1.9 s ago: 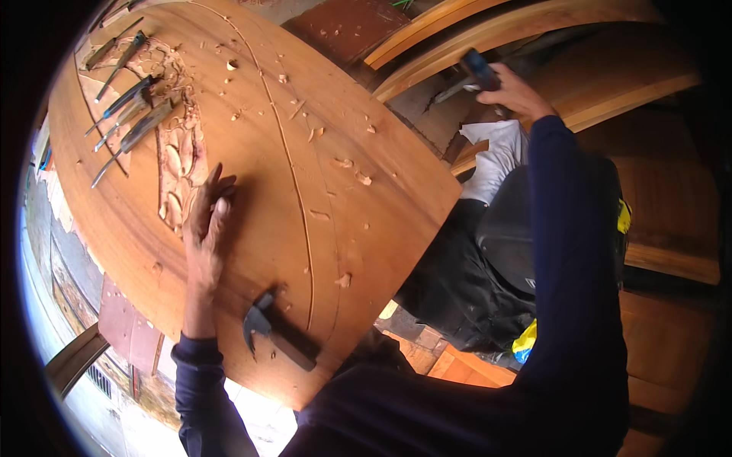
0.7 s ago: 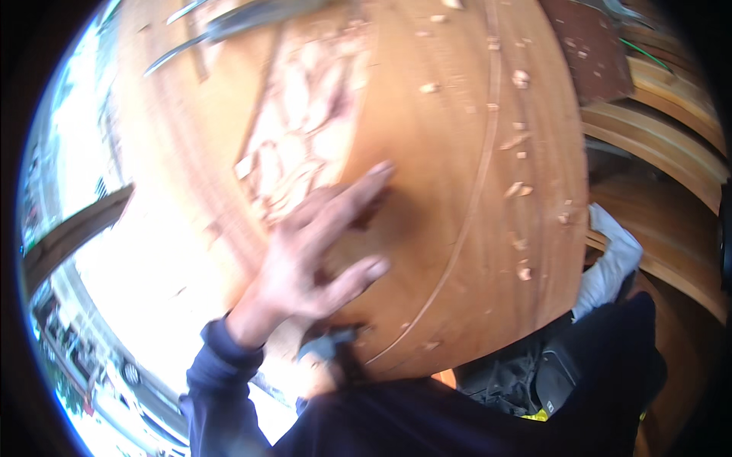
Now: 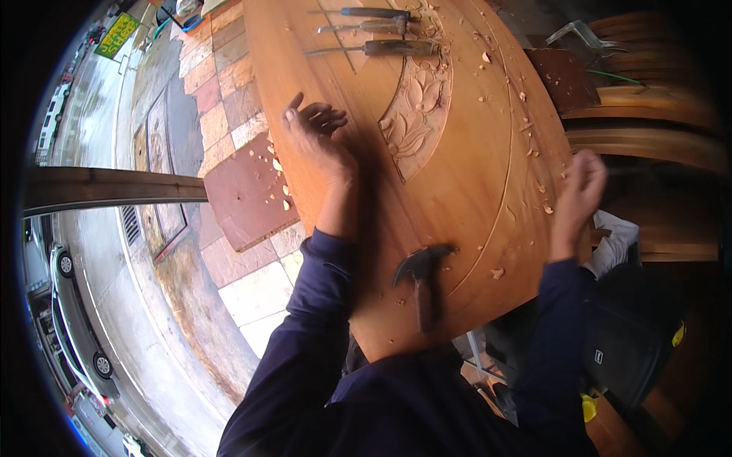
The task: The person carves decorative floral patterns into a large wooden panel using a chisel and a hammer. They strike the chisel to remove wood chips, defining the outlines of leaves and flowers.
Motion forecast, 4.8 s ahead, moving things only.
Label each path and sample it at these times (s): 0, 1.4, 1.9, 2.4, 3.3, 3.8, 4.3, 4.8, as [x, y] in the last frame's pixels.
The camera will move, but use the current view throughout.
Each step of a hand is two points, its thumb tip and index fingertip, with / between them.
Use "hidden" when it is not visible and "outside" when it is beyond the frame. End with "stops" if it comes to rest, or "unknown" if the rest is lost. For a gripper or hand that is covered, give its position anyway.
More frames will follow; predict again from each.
claw hammer with wooden handle: [422, 280] [592, 208] [605, 166] [604, 158] [601, 156] [604, 156] [606, 150] [618, 121]
long bent chisel with dark wooden handle: [377, 48] [489, 134] [514, 102] [505, 77] [502, 78] [501, 77] [501, 74] [500, 69]
left hand: [289, 110]/[303, 96] [535, 150]/[526, 122] [565, 124]/[557, 97] [562, 94]/[549, 68] [561, 94]/[545, 74] [565, 93]/[548, 74] [565, 89]/[545, 71] [563, 80]/[540, 61]
right hand: [583, 158]/[583, 153] [567, 218]/[576, 192] [591, 165]/[593, 152] [591, 160]/[594, 145] [587, 158]/[592, 143] [590, 158]/[594, 143] [592, 154]/[595, 140] [608, 107]/[621, 108]

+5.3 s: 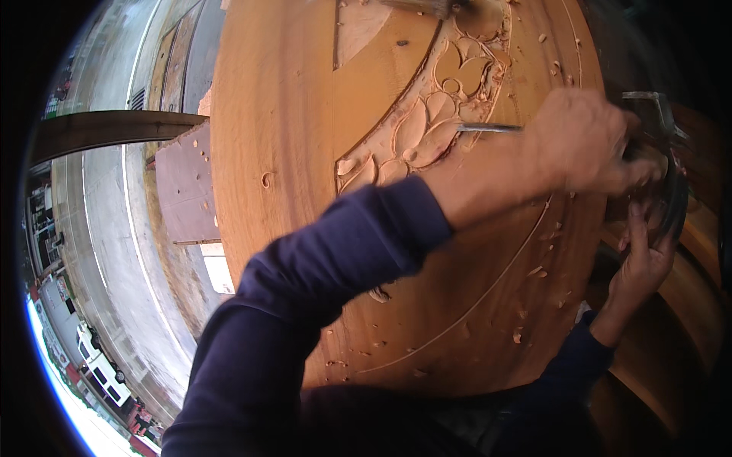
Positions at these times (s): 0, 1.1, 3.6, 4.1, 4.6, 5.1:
claw hammer with wooden handle: [663, 206] [654, 152] hidden hidden hidden [650, 114]
long bent chisel with dark wooden handle: [555, 137] [553, 118] [490, 70] [480, 72] [505, 80] [523, 107]
left hand: [639, 169]/[615, 133] [657, 109]/[627, 139] outside/[552, 21] outside/[534, 21] outside/[579, 41] [612, 53]/[594, 98]
right hand: [637, 202]/[666, 180] [640, 159]/[638, 147] unknown

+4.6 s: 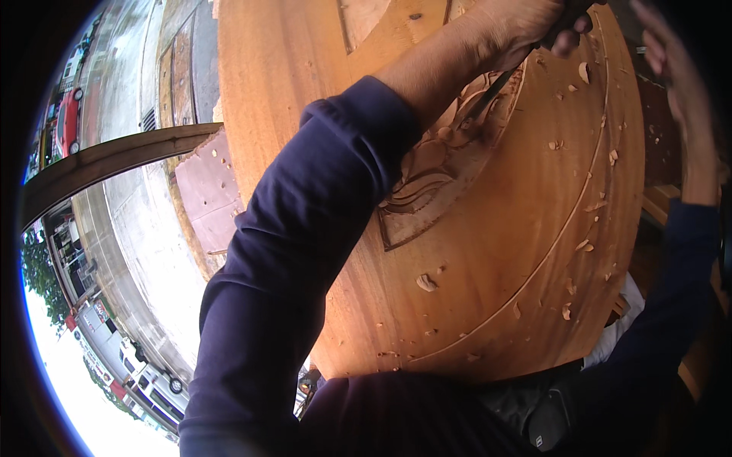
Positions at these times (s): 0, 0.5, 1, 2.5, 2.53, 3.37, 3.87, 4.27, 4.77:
claw hammer with wooden handle: hidden [675, 77] [678, 117] [690, 218] [691, 217] [692, 215] [692, 115] [667, 67] [645, 23]
long bent chisel with dark wooden handle: [532, 48] [555, 75] [560, 105] [567, 51] [567, 50] [579, 67] [588, 84] [561, 62] [543, 48]
left hand: outside/[598, 4] [635, 17]/[623, 63] [650, 92]/[637, 121] unknown

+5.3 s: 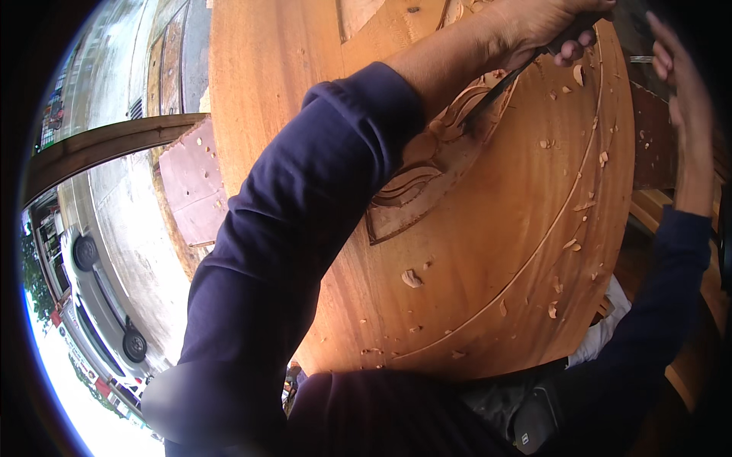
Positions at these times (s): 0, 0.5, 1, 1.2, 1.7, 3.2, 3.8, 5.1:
claw hammer with wooden handle: hidden [665, 66] [674, 118] [675, 149] [647, 236] [479, 296] stops
long bent chisel with dark wooden handle: [542, 50] [551, 73] [555, 102] [559, 116] [566, 160] [267, 312] [289, 311] [258, 128]
left hand: outside/[604, 20] [631, 20]/[623, 62] [654, 97]/[645, 121] [664, 129]/[645, 151] [657, 207]/[621, 217] [320, 302]/[301, 274] [318, 303]/[302, 273] [311, 132]/[280, 61]
right hand: [637, 23]/[633, 4] [648, 62]/[651, 49] [653, 128]/[664, 109] [650, 160]/[671, 139] [629, 228]/[643, 224] outside outside [536, 244]/[567, 197]

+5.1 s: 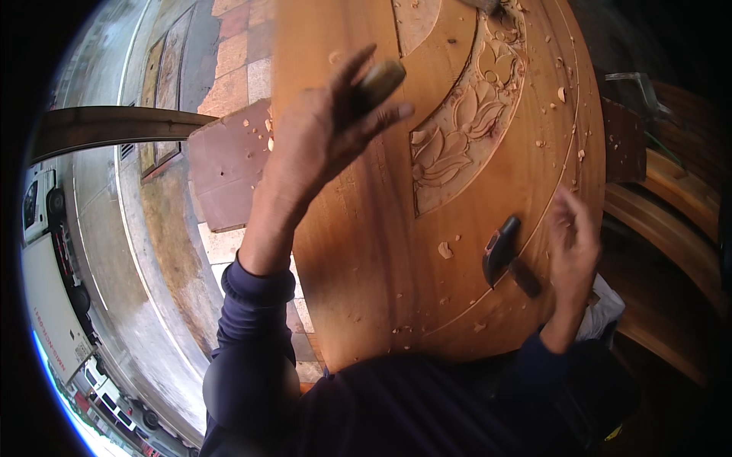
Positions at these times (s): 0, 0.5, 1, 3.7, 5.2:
claw hammer with wooden handle: [509, 258] [515, 256] [601, 242] hidden [592, 73]
long bent chisel with dark wooden handle: [349, 105] [398, 108] [417, 93] [460, 76] [494, 97]
left hand: [401, 114]/[372, 59] [379, 1]/[396, 7] outside outside/[498, 13] [565, 46]/[546, 73]
right hand: [543, 213]/[561, 180] [523, 279]/[534, 263] [570, 240]/[601, 196] [527, 5]/outside [576, 66]/[575, 64]

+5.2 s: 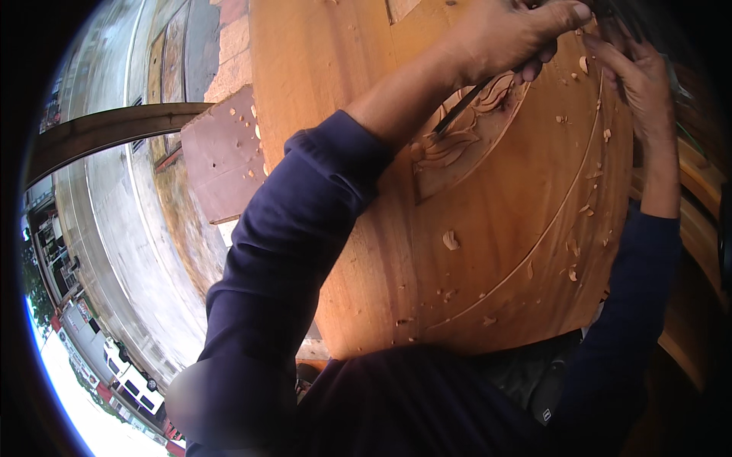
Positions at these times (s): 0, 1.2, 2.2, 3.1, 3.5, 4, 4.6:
claw hammer with wooden handle: [618, 40] [623, 82] [632, 64] hidden hidden hidden hidden
long bent chisel with dark wooden handle: [503, 63] [522, 83] [426, 43] [425, 46] [430, 50] [471, 59] [476, 65]
left hand: [585, 3]/[565, 35] [610, 67]/[580, 81] outside outside outside outside outside/[549, 18]
right hand: [599, 31]/[597, 30] [605, 88]/[606, 70] [608, 48]/[603, 31] unknown

